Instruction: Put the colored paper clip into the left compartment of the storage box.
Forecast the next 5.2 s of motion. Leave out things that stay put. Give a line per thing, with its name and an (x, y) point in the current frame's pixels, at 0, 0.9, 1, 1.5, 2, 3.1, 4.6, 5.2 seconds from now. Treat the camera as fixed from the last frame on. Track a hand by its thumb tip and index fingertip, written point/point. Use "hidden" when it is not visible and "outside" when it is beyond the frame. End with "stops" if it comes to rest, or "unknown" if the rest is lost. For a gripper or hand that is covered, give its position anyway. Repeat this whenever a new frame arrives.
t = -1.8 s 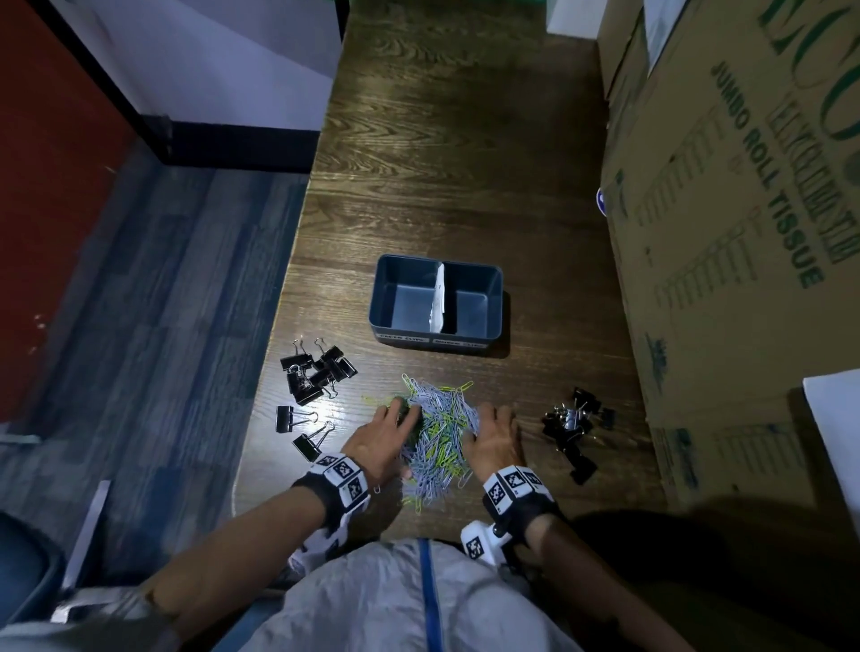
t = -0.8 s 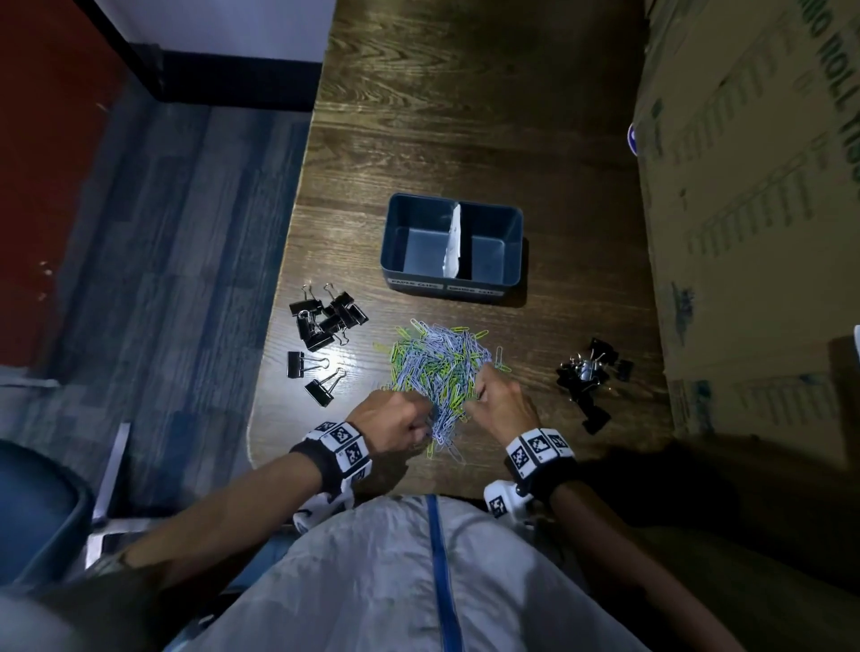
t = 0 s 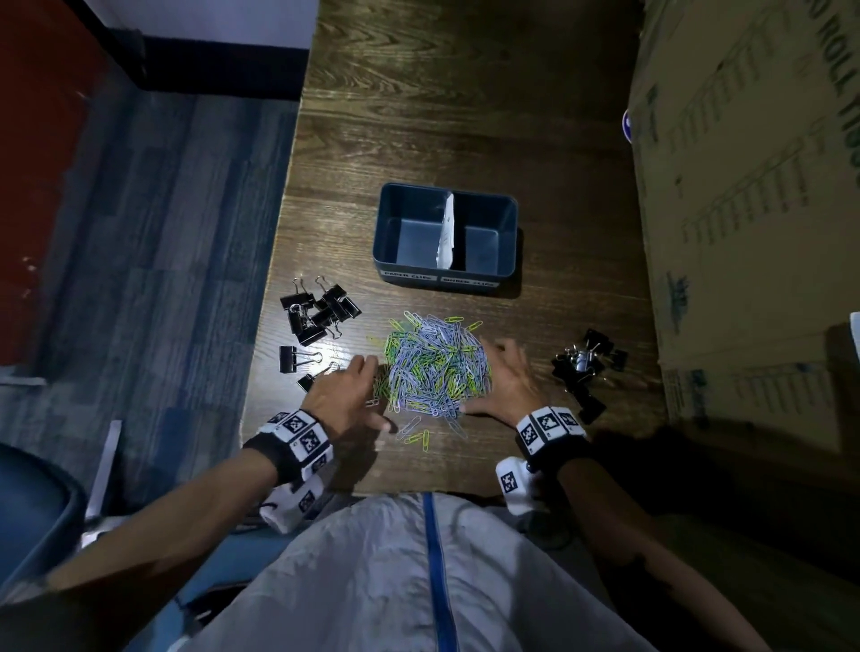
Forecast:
left hand: (395, 427)/(375, 373) (423, 404)/(406, 374) (416, 391)/(390, 343) (409, 367)/(414, 363) (405, 301)/(411, 304) (415, 395)/(408, 328) (421, 252)/(418, 239) (390, 297)/(402, 294)
right hand: (459, 408)/(481, 336) (458, 414)/(467, 349) (453, 414)/(469, 343) (456, 376)/(458, 352) (479, 357)/(471, 363) (446, 321)/(440, 317) (475, 329)/(470, 332) (430, 240)/(425, 232)

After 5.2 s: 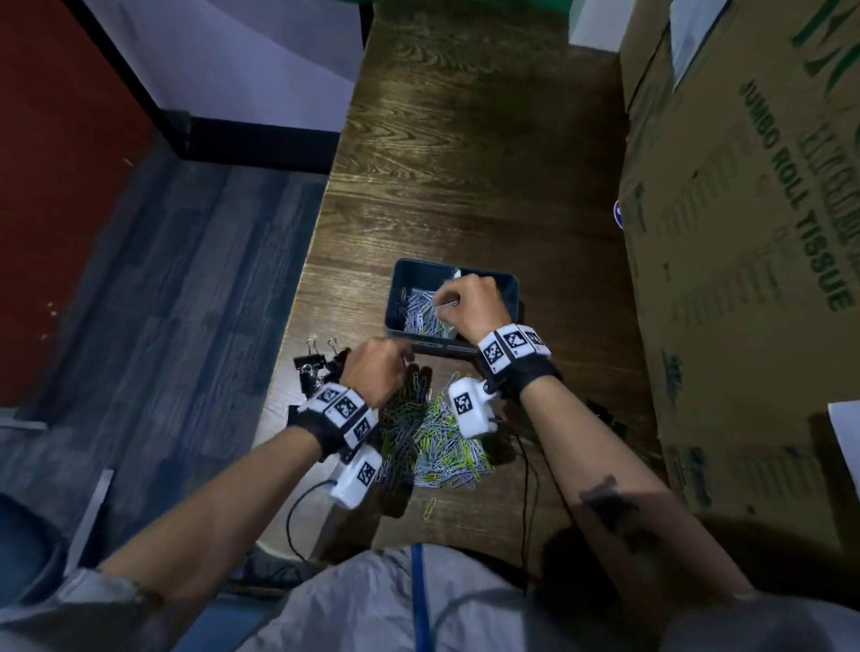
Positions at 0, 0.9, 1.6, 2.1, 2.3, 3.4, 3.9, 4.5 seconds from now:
left hand: (399, 363)/(410, 361) (406, 441)/(417, 416) (413, 353)/(418, 354) (403, 305)/(414, 302) (403, 362)/(406, 353) (413, 471)/(413, 406) (407, 440)/(414, 428) (404, 417)/(411, 411)
right hand: (438, 313)/(434, 306) (449, 438)/(444, 413) (457, 423)/(457, 412) (443, 317)/(445, 305) (429, 294)/(430, 285) (438, 439)/(433, 399) (445, 427)/(442, 409) (454, 401)/(453, 400)

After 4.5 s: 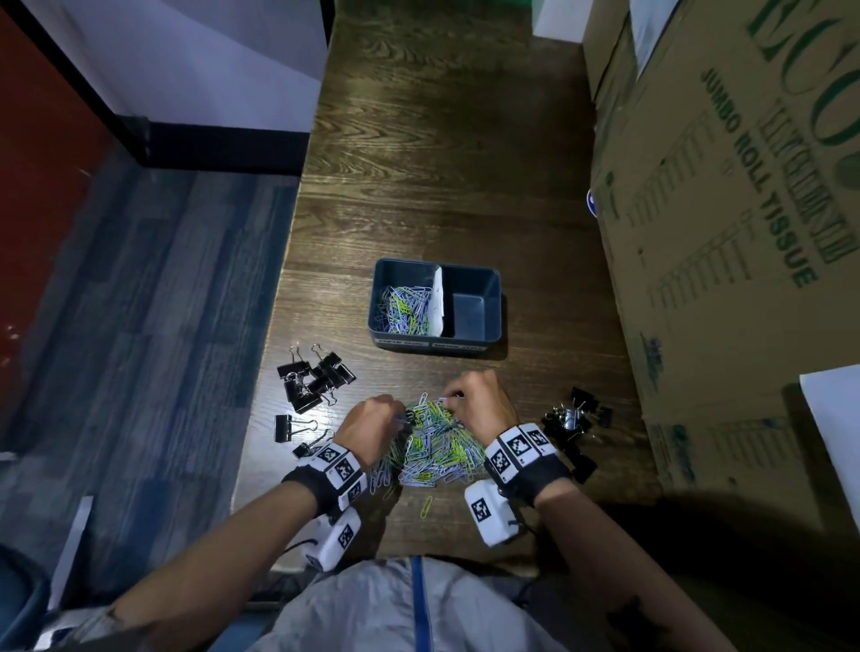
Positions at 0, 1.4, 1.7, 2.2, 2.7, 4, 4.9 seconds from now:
left hand: (394, 418)/(401, 412) (394, 428)/(385, 400) (368, 492)/(391, 418) (392, 443)/(406, 427) (396, 363)/(396, 365) (427, 437)/(428, 405) (388, 457)/(393, 439)
right hand: (444, 398)/(442, 398) (436, 380)/(428, 374) (461, 477)/(452, 408) (458, 430)/(442, 428) (456, 402)/(453, 396) (458, 417)/(455, 403) (462, 473)/(457, 430)

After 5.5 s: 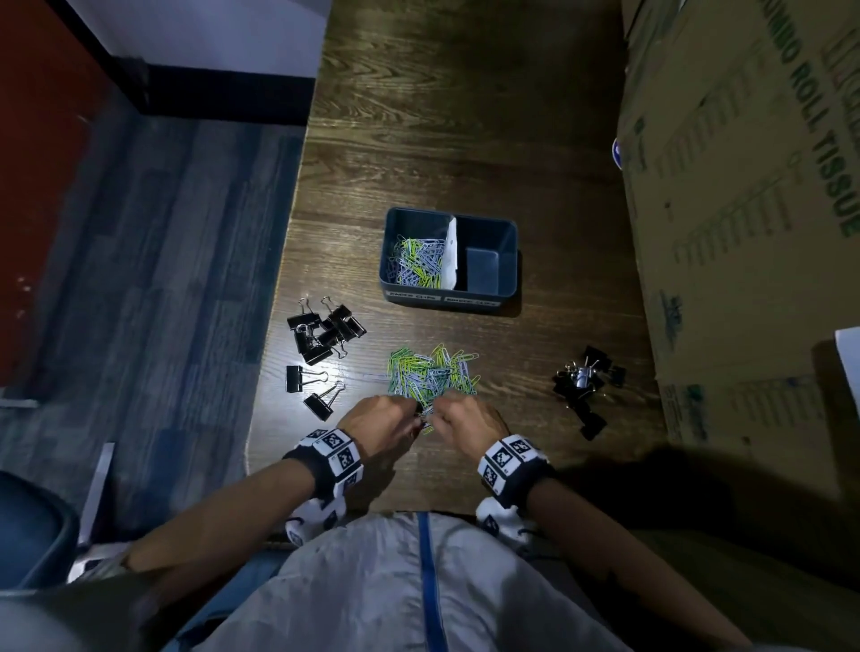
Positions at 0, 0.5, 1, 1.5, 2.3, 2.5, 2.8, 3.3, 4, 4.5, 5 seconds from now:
left hand: (418, 416)/(406, 420) (417, 419)/(414, 365) (398, 387)/(406, 384) (421, 236)/(419, 229) (424, 416)/(414, 367) (422, 382)/(420, 342) (443, 388)/(429, 340) (383, 432)/(395, 370) (396, 389)/(405, 383) (410, 285)/(413, 288) (389, 279)/(396, 272)
right hand: (433, 417)/(443, 423) (449, 427)/(457, 371) (463, 391)/(456, 373) (468, 375)/(459, 382) (429, 274)/(420, 254) (449, 337)/(441, 335) (451, 392)/(461, 346) (447, 411)/(459, 349) (459, 393)/(449, 375) (466, 380)/(461, 385) (438, 254)/(434, 250)

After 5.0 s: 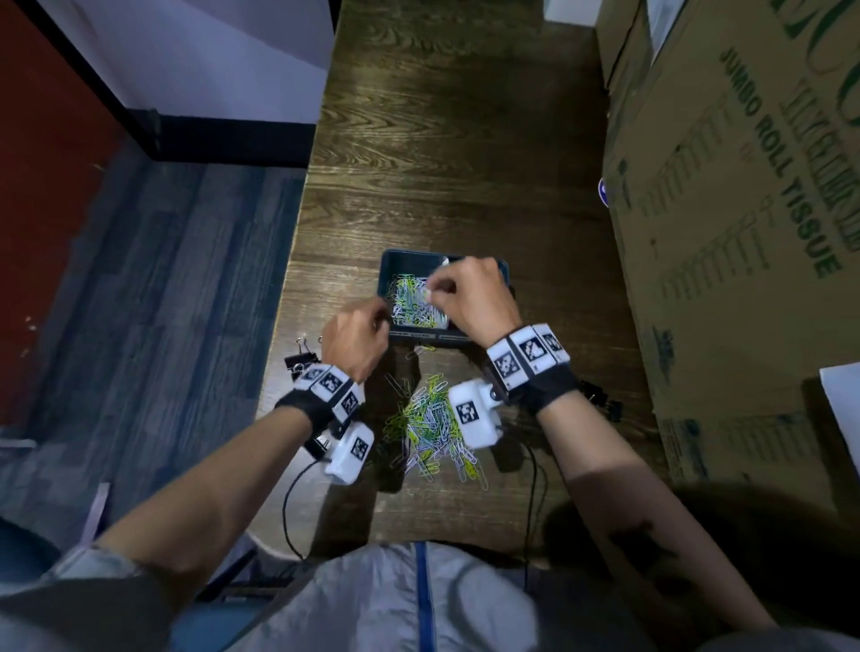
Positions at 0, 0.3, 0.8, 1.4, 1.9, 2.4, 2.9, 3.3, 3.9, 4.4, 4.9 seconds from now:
left hand: (384, 319)/(391, 313) (405, 398)/(408, 365) (422, 386)/(428, 348) (406, 434)/(421, 397) (401, 456)/(414, 401) (415, 444)/(415, 392) (396, 410)/(410, 403) (416, 306)/(420, 302) (370, 385)/(381, 373) (365, 470)/(368, 454) (427, 437)/(398, 434)
right hand: (430, 296)/(426, 293) (421, 285)/(419, 279) (470, 438)/(465, 436) (452, 423)/(445, 400) (472, 428)/(450, 400) (442, 435)/(439, 388) (454, 413)/(444, 404) (462, 404)/(454, 397) (420, 273)/(418, 254) (465, 435)/(457, 399) (450, 436)/(452, 409)

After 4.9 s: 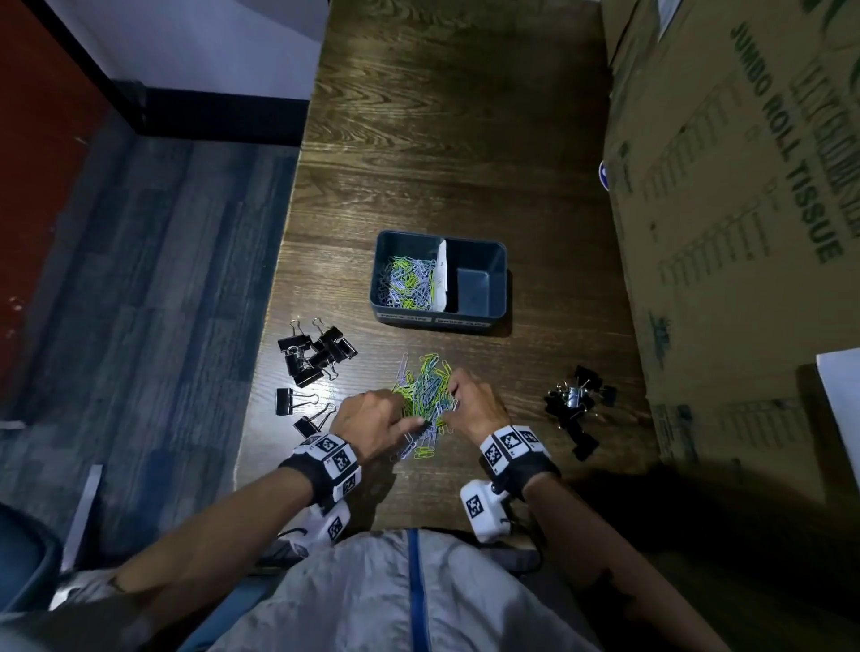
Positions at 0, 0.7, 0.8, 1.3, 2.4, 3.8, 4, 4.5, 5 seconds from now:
pile of colored paper clips: (426, 399) (428, 400) (429, 404) (427, 405) (435, 401) (430, 418) (430, 423) stops
left hand: (423, 421)/(393, 417) (399, 416)/(413, 389) (400, 413)/(411, 399) (400, 363)/(413, 354) (426, 402)/(409, 351) (405, 430)/(413, 395) (399, 420)/(414, 401) (398, 392)/(401, 386) (404, 283)/(400, 260)
right hand: (445, 419)/(448, 392) (454, 414)/(438, 392) (453, 414)/(443, 401) (463, 409)/(463, 415) (443, 348)/(443, 363) (455, 428)/(430, 400) (458, 416)/(432, 394) (460, 403)/(458, 407) (443, 331)/(435, 325)

